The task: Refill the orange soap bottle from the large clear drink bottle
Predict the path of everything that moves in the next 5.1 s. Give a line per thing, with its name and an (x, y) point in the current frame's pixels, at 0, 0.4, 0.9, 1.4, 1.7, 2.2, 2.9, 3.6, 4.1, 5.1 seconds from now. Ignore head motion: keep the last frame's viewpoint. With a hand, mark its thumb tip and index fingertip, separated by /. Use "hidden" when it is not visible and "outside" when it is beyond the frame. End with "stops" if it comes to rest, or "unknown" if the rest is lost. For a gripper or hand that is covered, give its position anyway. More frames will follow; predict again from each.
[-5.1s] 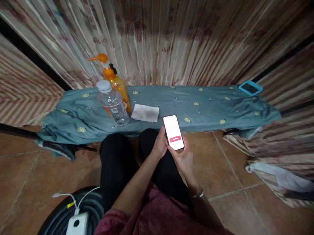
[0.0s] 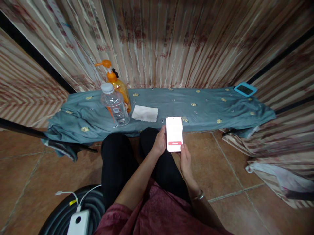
right hand: (180, 145)/(177, 142) (167, 149)/(183, 137) stops

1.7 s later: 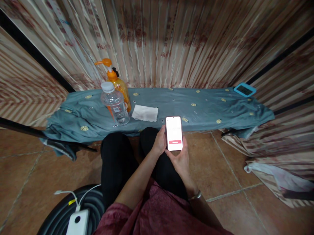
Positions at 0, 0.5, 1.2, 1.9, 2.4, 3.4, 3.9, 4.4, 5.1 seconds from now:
smartphone: (174, 134) (174, 133) (174, 134) (174, 133) (174, 133) (174, 134) (174, 134) (174, 133) (191, 126)
left hand: (165, 124)/(173, 124) (166, 123)/(173, 124) (165, 123)/(173, 124) (165, 123)/(173, 124) (165, 123)/(173, 123) (165, 123)/(173, 123) (166, 123)/(173, 123) (166, 123)/(173, 124) (180, 120)/(178, 119)
right hand: (166, 149)/(183, 137) (166, 148)/(182, 136) (167, 149)/(183, 137) (167, 149)/(183, 138) (167, 149)/(183, 137) (166, 149)/(183, 137) (166, 148)/(183, 137) (167, 148)/(183, 137) (189, 133)/(195, 130)

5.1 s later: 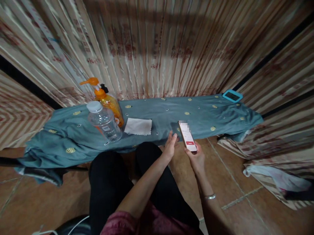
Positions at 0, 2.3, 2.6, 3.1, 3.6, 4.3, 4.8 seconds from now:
smartphone: (187, 137) (215, 115) stops
left hand: (175, 133)/(174, 131) (165, 135)/(168, 135) (168, 142)/(168, 136) (109, 154)/(105, 147) (114, 125)/(86, 115) (117, 129)/(94, 120) (117, 129)/(99, 122)
right hand: (185, 145)/(191, 141) (204, 120)/(211, 117) (183, 149)/(189, 144) (181, 145)/(184, 133) (164, 144)/(166, 138) (145, 125)/(146, 124) (139, 128)/(139, 119)

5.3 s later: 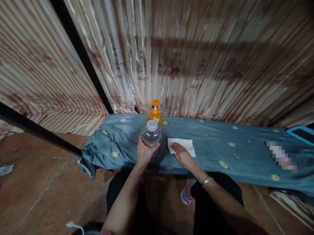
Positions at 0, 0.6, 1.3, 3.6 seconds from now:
right hand: (172, 154)/(169, 147) (143, 127)/(155, 121) (142, 126)/(149, 125) (153, 131)/(147, 123)

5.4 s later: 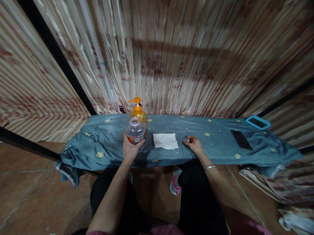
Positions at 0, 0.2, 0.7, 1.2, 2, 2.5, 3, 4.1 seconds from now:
orange soap bottle: (140, 118) (140, 118) (140, 118) (137, 117) (165, 125) (168, 130) stops
orange pump dispenser: (137, 104) (137, 104) (137, 104) (136, 104) (171, 102) (175, 109) stops
left hand: (143, 139)/(129, 130) (143, 140)/(128, 130) (143, 140)/(127, 130) (143, 141)/(127, 130) (141, 152)/(127, 142) (167, 144)/(157, 129) (173, 135)/(165, 127) (173, 136)/(165, 128)
right hand: (184, 138)/(186, 137) (186, 141)/(188, 138) (158, 126)/(160, 118) (132, 112)/(136, 110) (165, 109)/(168, 109) (169, 115)/(170, 115) (171, 116)/(170, 115) (169, 121)/(174, 111)

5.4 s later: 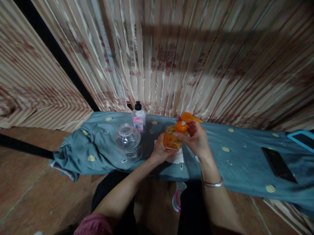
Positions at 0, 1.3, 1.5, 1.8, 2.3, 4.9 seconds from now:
orange pump dispenser: (184, 121) (192, 117) (193, 116) (196, 117) (205, 116) outside
right hand: (173, 135)/(181, 121) (179, 129)/(183, 121) (181, 130)/(183, 121) (183, 130)/(186, 118) (189, 127)/(194, 118) outside

